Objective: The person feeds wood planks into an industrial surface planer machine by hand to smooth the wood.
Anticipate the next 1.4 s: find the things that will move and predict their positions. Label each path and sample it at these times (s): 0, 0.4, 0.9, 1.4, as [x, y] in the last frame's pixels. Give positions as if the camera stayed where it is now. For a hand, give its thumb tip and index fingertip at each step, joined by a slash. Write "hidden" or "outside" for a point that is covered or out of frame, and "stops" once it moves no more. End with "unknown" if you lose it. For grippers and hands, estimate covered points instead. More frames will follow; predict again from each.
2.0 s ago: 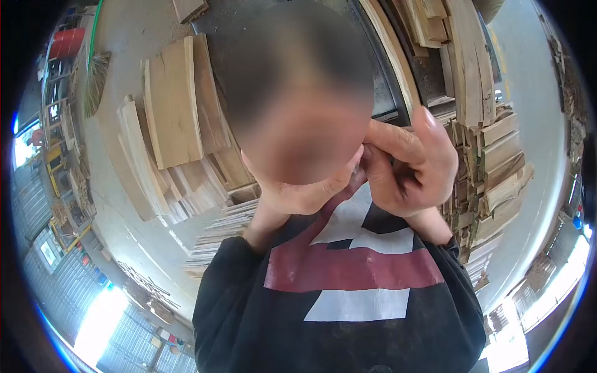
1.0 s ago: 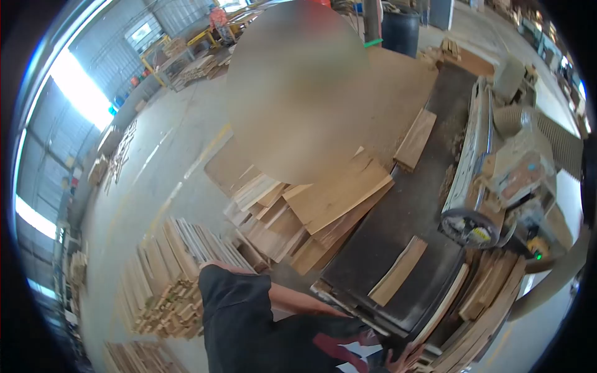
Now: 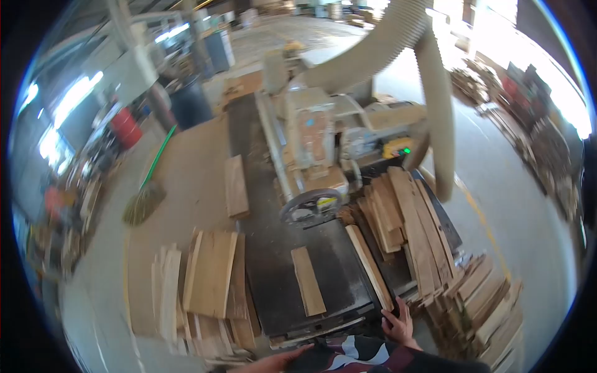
left hand: [300, 359]/[293, 363] [315, 355]/[307, 358] [322, 291]/[313, 279] [335, 272]/[327, 261]
right hand: [385, 322]/[383, 314] [391, 311]/[398, 302] [387, 312]/[399, 305] [392, 310]/[403, 304]

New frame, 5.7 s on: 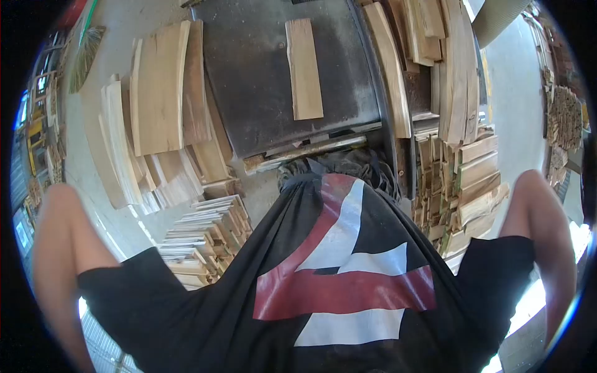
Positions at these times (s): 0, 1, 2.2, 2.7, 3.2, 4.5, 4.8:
narrow light wood plank: [304, 69] [304, 69] [304, 69] [304, 69] [304, 69] [357, 62] [360, 65]
wide golden wood board: [160, 89] [168, 81] [171, 79] [179, 48] hidden [206, 65] [206, 65]

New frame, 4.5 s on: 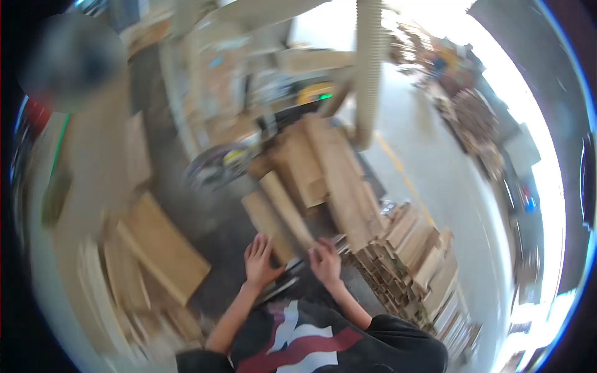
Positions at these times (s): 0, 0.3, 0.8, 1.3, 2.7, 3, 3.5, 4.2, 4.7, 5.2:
narrow light wood plank: [269, 227] [272, 227] [271, 227] [271, 227] [245, 180] hidden hidden hidden hidden hidden
medium pale brown wood plank: [138, 149] [138, 149] [138, 149] [138, 149] [138, 149] [138, 149] [138, 149] [135, 147] [168, 167] [234, 237]
left hand: [285, 266]/[272, 238] [287, 265]/[278, 239] [288, 265]/[278, 239] [272, 220]/[254, 196] [235, 198]/[232, 192] [216, 204]/[216, 199] [232, 216]/[232, 214] [155, 159]/[133, 159] [202, 194]/[179, 186] [263, 286]/[248, 261]
right hand: [313, 251]/[315, 245] [318, 252]/[321, 245] [317, 252]/[320, 245] [312, 248]/[314, 241] [247, 186]/[243, 196] [231, 188]/[230, 194] [243, 238]/[245, 236] [242, 239]/[245, 239] [244, 237]/[245, 235] [272, 269]/[273, 263]

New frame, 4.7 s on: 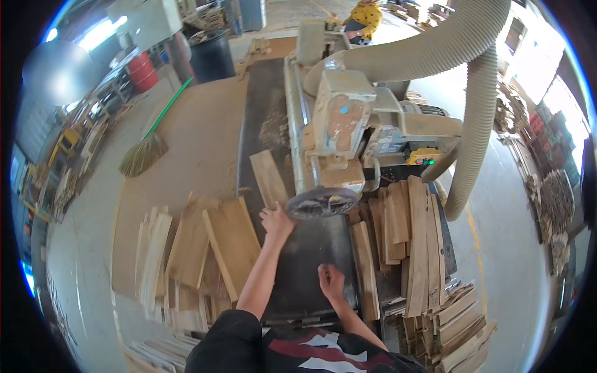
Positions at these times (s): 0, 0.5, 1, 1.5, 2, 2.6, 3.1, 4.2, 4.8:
medium pale brown wood plank: [271, 182] [308, 266] [337, 262] [335, 242] [333, 229] [330, 216] hidden hidden hidden
wide golden wood board: [233, 244] [233, 244] [233, 244] [233, 244] [233, 244] [233, 244] [237, 249] [327, 254] [323, 227]
left hand: [294, 218]/[276, 203] [312, 316]/[311, 291] [336, 309]/[337, 286] [333, 273]/[331, 249] [329, 256]/[323, 240] [328, 223]/[317, 230] [247, 295]/[234, 283] [317, 302]/[319, 293] [313, 256]/[309, 247]
right hand: [318, 269]/[320, 268] [328, 306]/[332, 301] [349, 301]/[342, 314] [344, 264]/[338, 276] [342, 247]/[336, 258] [329, 264]/[324, 271] [273, 277]/[281, 273] [346, 290]/[336, 301] [340, 244]/[331, 255]

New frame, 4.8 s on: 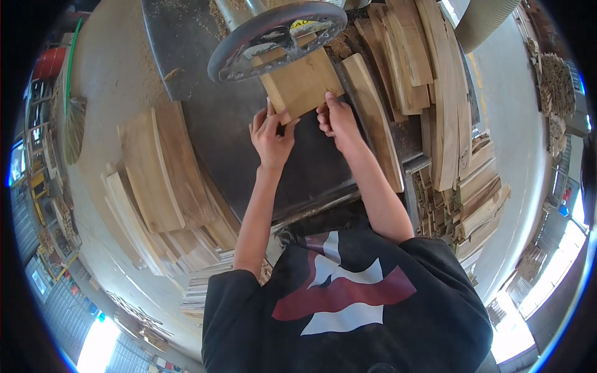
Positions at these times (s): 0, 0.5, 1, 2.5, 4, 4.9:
wide golden wood board: [297, 75] [290, 57] hidden hidden hidden hidden
wide tan wood board: [151, 172] [151, 172] [154, 169] [316, 106] hidden hidden
left hand: [295, 121]/[285, 113] [275, 79]/[260, 98] [149, 177]/[131, 180] [329, 172]/[317, 141] [282, 82]/[276, 100] [232, 147]/[217, 146]
right hand: [329, 93]/[320, 113] [311, 109]/[311, 114] [327, 154]/[322, 146] [350, 155]/[344, 169] [306, 137]/[307, 128] [310, 148]/[311, 138]

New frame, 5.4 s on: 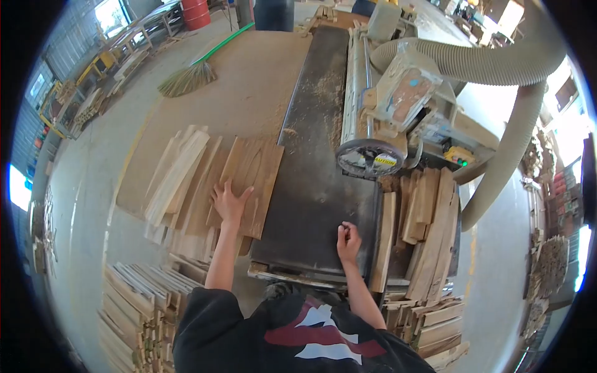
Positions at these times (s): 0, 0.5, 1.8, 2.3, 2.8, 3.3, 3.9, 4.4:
wide dark-grained wood board: [247, 186] [288, 206] [345, 225] [350, 216] [351, 197] [351, 197] [353, 182] [351, 165]
left hand: [252, 189]/[228, 178] [286, 225]/[268, 212] [317, 269]/[320, 228] [316, 261]/[317, 224] [321, 242]/[321, 204] [321, 241]/[321, 203] [325, 219]/[325, 181] [333, 189]/[323, 158]
right hand: [341, 226]/[344, 223] [332, 232]/[338, 226] [362, 266]/[348, 274] [363, 258]/[352, 266] [366, 238]/[354, 246] [366, 238]/[354, 245] [368, 215]/[358, 223] [364, 202]/[358, 201]

